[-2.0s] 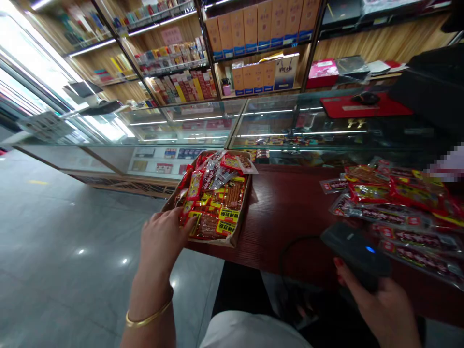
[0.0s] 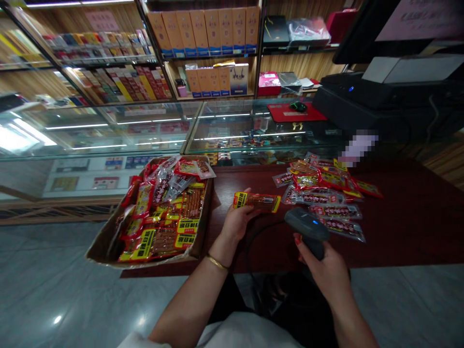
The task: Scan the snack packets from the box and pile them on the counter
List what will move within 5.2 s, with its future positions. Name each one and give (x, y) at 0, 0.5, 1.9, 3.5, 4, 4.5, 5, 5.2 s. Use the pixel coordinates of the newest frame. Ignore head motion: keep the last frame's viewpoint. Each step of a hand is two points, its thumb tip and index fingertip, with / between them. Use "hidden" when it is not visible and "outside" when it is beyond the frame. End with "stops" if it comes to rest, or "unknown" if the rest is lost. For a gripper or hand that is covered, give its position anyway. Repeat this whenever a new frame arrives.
gray handheld barcode scanner: (307, 228) (305, 228) (344, 240) (307, 236) (317, 237) (300, 239) (299, 239) (296, 239)
yellow-ended snack stick packet: (257, 202) (252, 198) (328, 167) stops
yellow-ended snack stick packet: (157, 244) (157, 244) (157, 244) (190, 196) (244, 214) (246, 214) (234, 212) (234, 216)
left hand: (253, 207)/(250, 195) (250, 206)/(247, 198) (325, 166)/(325, 164) (168, 193)/(175, 188) (243, 199)/(244, 189) (246, 195)/(254, 195) (235, 192)/(241, 194) (224, 187)/(245, 192)
right hand: (297, 238)/(298, 241) (296, 239)/(296, 245) (331, 251)/(330, 262) (295, 249)/(297, 254) (303, 248)/(303, 255) (291, 252)/(298, 263) (290, 250)/(295, 259) (288, 253)/(289, 257)

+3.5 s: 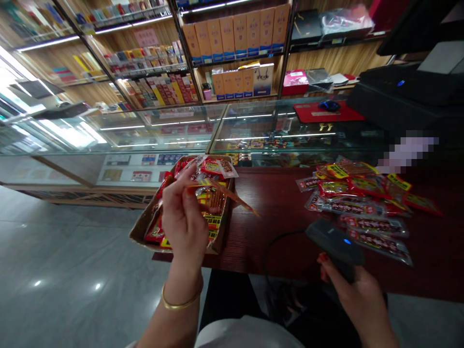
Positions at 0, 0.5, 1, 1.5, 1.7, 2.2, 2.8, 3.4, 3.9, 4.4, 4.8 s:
gray handheld barcode scanner: (336, 246) (347, 249) (327, 249) (326, 248) (322, 248) (309, 259) (330, 257) (366, 259) (317, 245) (333, 253) (337, 253)
yellow-ended snack stick packet: (221, 191) (266, 215) (267, 216) (255, 212) (255, 216) (258, 219) (284, 217) (369, 216) stops
small red snack packet: hidden (178, 216) (178, 216) (178, 216) (178, 216) (178, 216) (178, 216) (178, 216) (178, 215) (209, 208) (274, 205)
left hand: (202, 187)/(206, 183) (265, 200)/(266, 190) (268, 196)/(277, 196) (257, 192)/(263, 194) (246, 187)/(268, 193) (262, 192)/(282, 202) (277, 193)/(277, 193) (332, 206)/(332, 198) (179, 225)/(181, 210) (214, 212)/(212, 201) (268, 191)/(281, 202)
right hand: (320, 259)/(322, 264) (330, 259)/(330, 266) (316, 261)/(323, 273) (314, 258)/(319, 269) (312, 260)/(313, 265) (311, 274)/(303, 262) (326, 270)/(321, 263) (355, 270)/(356, 280) (306, 259)/(309, 265) (318, 266)/(319, 272) (323, 264)/(323, 266)

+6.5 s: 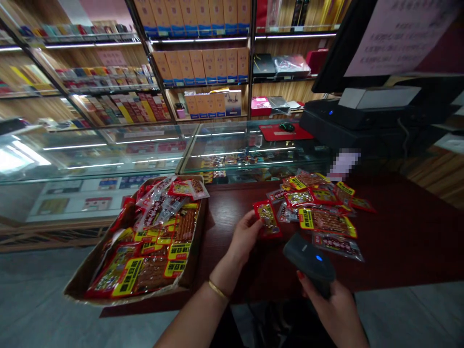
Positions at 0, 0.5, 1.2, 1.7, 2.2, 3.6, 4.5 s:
gray handheld barcode scanner: (310, 261) (324, 265) (296, 262) (300, 262) (308, 262) (298, 257) (291, 262)
small red snack packet: (266, 218) (325, 195) hidden hidden hidden hidden hidden
small red snack packet: (113, 269) (113, 269) (115, 262) (117, 257) (119, 238) (249, 222) (234, 224)
left hand: (268, 219)/(266, 211) (285, 208)/(283, 196) (135, 273)/(123, 257) (131, 260)/(119, 264) (133, 242)/(139, 231) (246, 227)/(240, 219) (238, 217)/(228, 208)
right hand: (299, 274)/(299, 276) (312, 278)/(312, 279) (287, 282)/(288, 281) (289, 281)/(290, 282) (297, 276)/(297, 278) (289, 272)/(291, 276) (287, 277)/(286, 274)

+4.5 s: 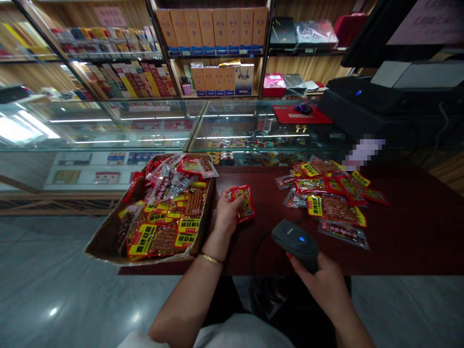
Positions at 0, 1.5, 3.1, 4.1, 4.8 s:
gray handheld barcode scanner: (296, 243) (329, 251) (316, 230) (303, 228) (315, 231)
small red snack packet: (242, 203) (305, 179) hidden hidden hidden
yellow-ended snack stick packet: (158, 239) (158, 239) hidden (247, 208) (261, 202)
left hand: (247, 197)/(236, 188) (304, 181)/(296, 175) unknown
right hand: (291, 256)/(290, 253) (320, 260)/(320, 268) (307, 244)/(306, 249) (300, 240)/(297, 245) (311, 242)/(307, 246)

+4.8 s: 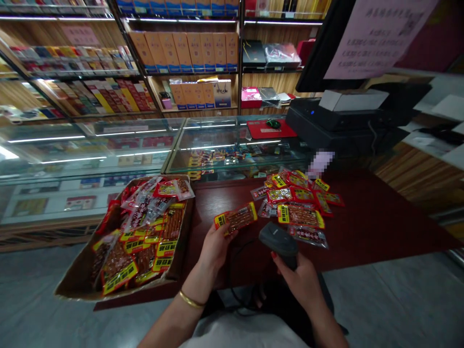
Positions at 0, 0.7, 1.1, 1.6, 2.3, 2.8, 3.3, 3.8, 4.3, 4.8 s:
gray handheld barcode scanner: (279, 242) (289, 242) (267, 237) (270, 238) (281, 240) (270, 255) (269, 251) (277, 248) (277, 245) (303, 245)
yellow-ended snack stick packet: (236, 218) (306, 190) stops
yellow-ended snack stick packet: hidden hidden (146, 254) (149, 231) (218, 217) (216, 241) (213, 243) (226, 239) (227, 245) (267, 202)
left hand: (233, 221)/(230, 216) (206, 225)/(209, 219) (155, 251)/(150, 259) (136, 229)/(134, 224) (192, 205)/(195, 209) (182, 206)/(195, 221) (166, 209)/(193, 226) (203, 210)/(209, 224) (228, 250)/(224, 224) (274, 212)/(271, 202)
right hand: (274, 253)/(274, 255) (279, 256)/(283, 261) (259, 253)/(264, 257) (262, 253)/(268, 258) (270, 256)/(274, 261) (266, 270)/(269, 278) (266, 267)/(267, 274) (271, 261)/(273, 268) (273, 258)/(275, 265) (295, 257)/(296, 266)

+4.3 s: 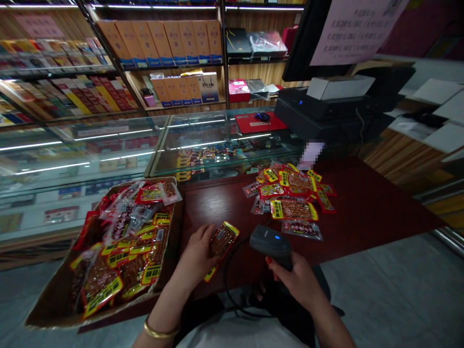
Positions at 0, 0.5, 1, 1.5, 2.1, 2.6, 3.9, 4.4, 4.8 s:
gray handheld barcode scanner: (271, 244) (298, 242) (290, 241) (261, 234) (266, 236) (252, 242) (275, 242) (304, 245) (290, 242)
yellow-ended snack stick packet: (220, 247) (259, 200) (284, 181) (284, 181) (284, 181) (284, 181) (284, 181) hidden hidden
yellow-ended snack stick packet: (157, 250) (157, 250) (157, 250) (160, 247) (168, 237) (209, 237) (234, 228) (291, 196) (292, 200)
left hand: (221, 253)/(216, 227) (266, 210)/(263, 200) (236, 220)/(236, 208) (157, 260)/(150, 264) (156, 240)/(162, 226) (201, 242)/(211, 229) (229, 224)/(230, 218) (288, 193)/(292, 187) (213, 226)/(218, 216)
right hand: (268, 258)/(270, 265) (290, 254)/(291, 263) (280, 258)/(283, 263) (254, 253)/(259, 259) (259, 254)/(264, 259) (250, 257)/(248, 253) (269, 256)/(270, 256) (291, 256)/(291, 261) (277, 257)/(281, 262)

